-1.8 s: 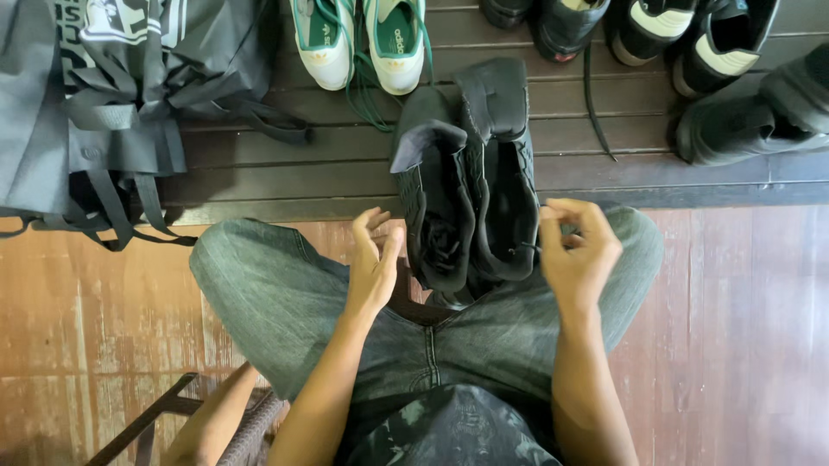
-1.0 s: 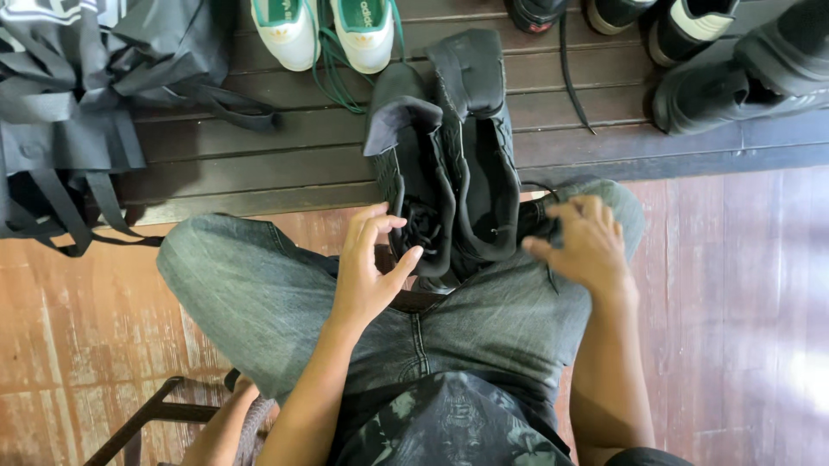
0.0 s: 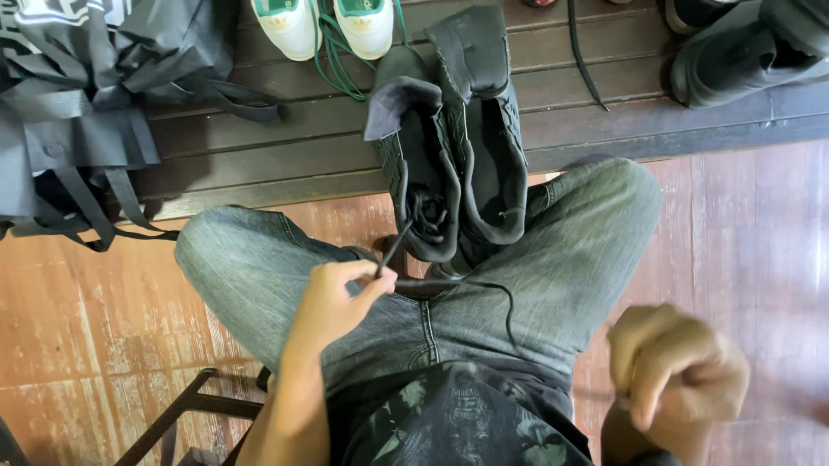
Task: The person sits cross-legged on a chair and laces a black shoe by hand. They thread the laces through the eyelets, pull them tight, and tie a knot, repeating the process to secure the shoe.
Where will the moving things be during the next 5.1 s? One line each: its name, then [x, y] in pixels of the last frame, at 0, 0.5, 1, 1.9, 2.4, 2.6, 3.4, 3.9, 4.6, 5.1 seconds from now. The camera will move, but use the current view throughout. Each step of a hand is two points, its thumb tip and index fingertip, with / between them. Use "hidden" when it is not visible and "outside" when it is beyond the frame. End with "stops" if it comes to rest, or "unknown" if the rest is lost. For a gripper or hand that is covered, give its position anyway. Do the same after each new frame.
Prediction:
black shoelace: [473, 287] [477, 240] [483, 178] [472, 160] [527, 100] [536, 102] [677, 7] [637, 26] [558, 63] [558, 63]
black shoelace: [421, 217] [403, 241] [347, 174] [403, 155] [296, 138] [228, 117] [100, 73] [141, 83] [224, 110] [224, 110]
left hand: [393, 280]/[397, 287] [388, 257]/[390, 267] [23, 221]/[83, 230] [421, 164]/[370, 158] [221, 121]/[213, 139] [175, 125]/[147, 145] outside outside [389, 147]/[346, 52] [413, 184]/[421, 144]
right hand: [652, 398]/[641, 423] [410, 285]/[421, 192] [515, 167]/[499, 161] [506, 135]/[485, 149] [632, 98]/[613, 121] [669, 89]/[651, 106] outside unknown

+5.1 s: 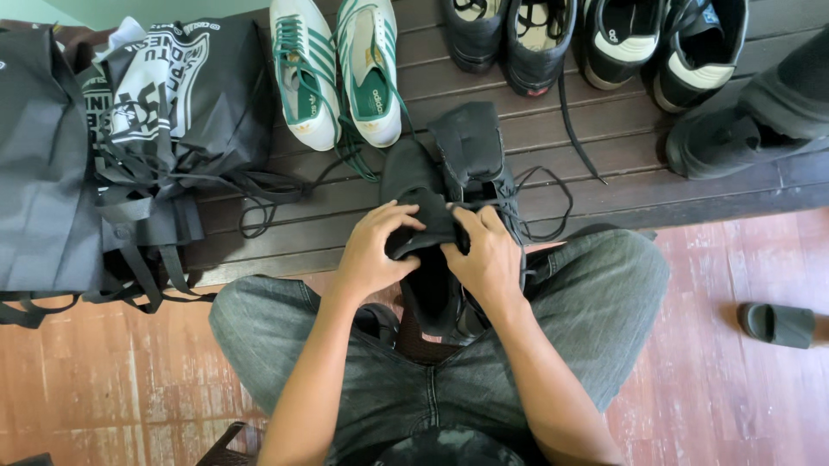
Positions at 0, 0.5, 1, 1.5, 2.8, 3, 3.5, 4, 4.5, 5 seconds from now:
black shoelace: [534, 205] [534, 205] [534, 205] [534, 205] [305, 219] [274, 197] [311, 204] [308, 189] [317, 192] [322, 197]
left hand: [414, 263]/[420, 229] [403, 252]/[420, 232] [411, 264]/[395, 229] [387, 251]/[361, 228] unknown
right hand: [447, 243]/[451, 213] [450, 237]/[452, 204] [420, 274]/[418, 232] [446, 259]/[434, 250] [590, 223]/[584, 244] [540, 192]/[535, 202] [409, 205]/[421, 211] [426, 191]/[423, 178] [427, 196]/[425, 187] [423, 195]/[429, 192]

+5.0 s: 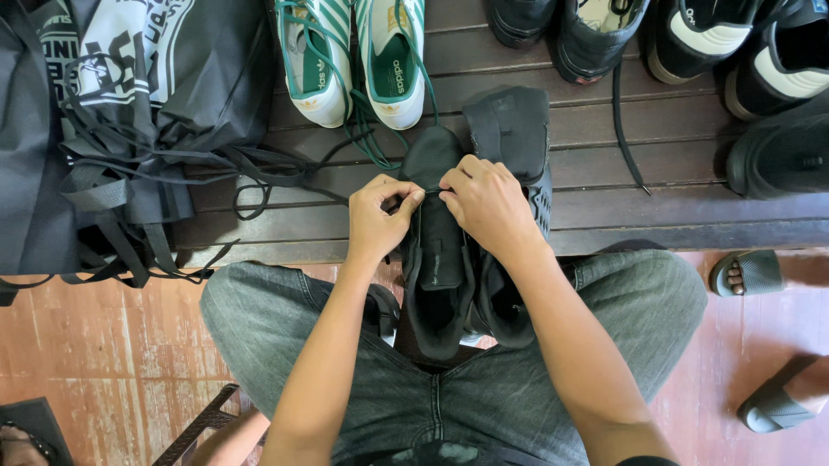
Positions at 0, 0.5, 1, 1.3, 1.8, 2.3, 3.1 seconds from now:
black shoelace: [330, 195] [332, 198] [333, 199] [331, 200] [336, 199] [330, 197] [368, 197]
right hand: [445, 195]/[452, 191] [442, 197]/[452, 191] [447, 195]/[449, 182] [448, 196]/[453, 187] [448, 200]/[454, 187] [445, 197]/[453, 191] [469, 190]/[471, 189]

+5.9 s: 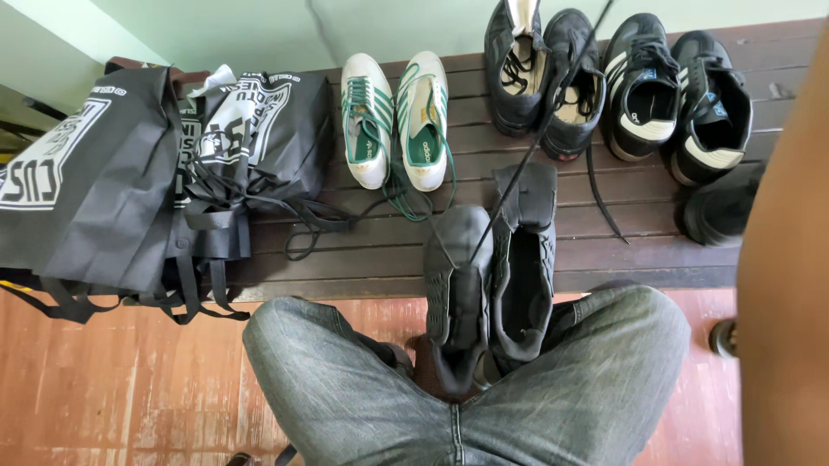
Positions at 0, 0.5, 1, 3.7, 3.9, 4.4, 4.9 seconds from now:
black shoe: [457, 291] [457, 274] [457, 251] [457, 251] [461, 249] [461, 248] [453, 270]
black shoelace: hidden hidden [480, 189] [487, 197] [472, 203] [486, 198] [471, 214]

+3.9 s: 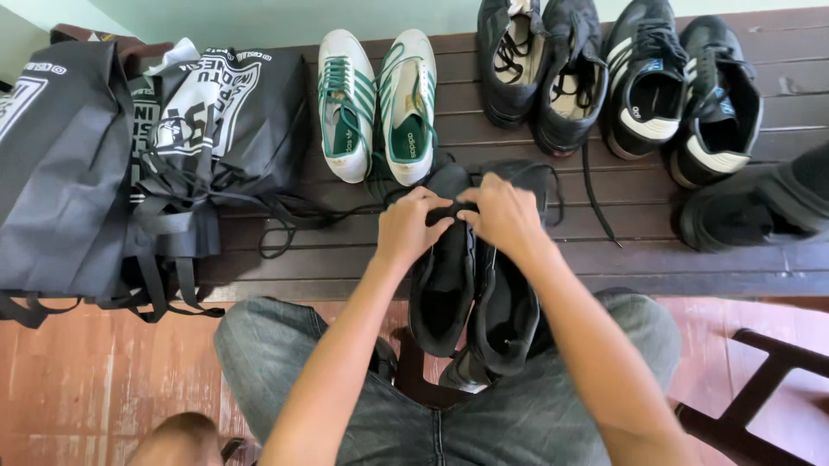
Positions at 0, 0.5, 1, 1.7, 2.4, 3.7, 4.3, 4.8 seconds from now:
black shoe: [443, 259] [443, 257] [434, 279] [433, 281] stops
black shoelace: [456, 207] [470, 204] [454, 221] [515, 207] [538, 203] [461, 182] [477, 161] [462, 195]
left hand: [447, 222]/[450, 204] [432, 226]/[432, 214] [409, 252]/[413, 239] [421, 247]/[410, 216] [506, 193]/[501, 209] [463, 182]/[444, 192] [405, 129]/[398, 159] [426, 196]/[399, 153]
right hand: [461, 216]/[464, 205] [486, 213]/[483, 186] [470, 230]/[473, 226] [631, 168]/[622, 165] [573, 179]/[569, 178] [462, 196]/[456, 149] [597, 230]/[605, 234] [480, 226]/[476, 216]

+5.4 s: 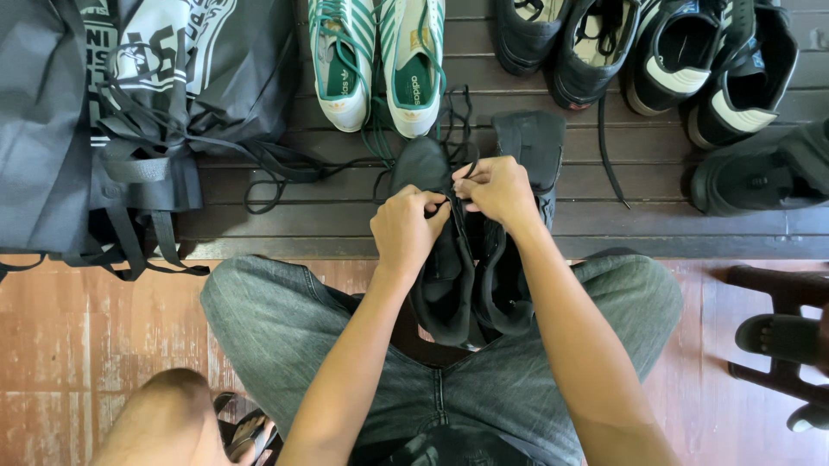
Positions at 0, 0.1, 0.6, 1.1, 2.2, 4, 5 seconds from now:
black shoelace: [459, 162] [458, 162] [459, 163] [457, 159] [452, 179] [433, 199] [443, 207]
left hand: [444, 206]/[441, 201] [444, 206]/[442, 202] [447, 207]/[445, 200] [444, 206]/[443, 200] [428, 241]/[422, 241] outside [424, 245]/[422, 240]
right hand: [457, 188]/[455, 180] [459, 188]/[458, 181] [456, 191]/[458, 190] [455, 192]/[456, 189] [438, 221]/[470, 189] [442, 213]/[442, 199] [455, 214]/[455, 203]

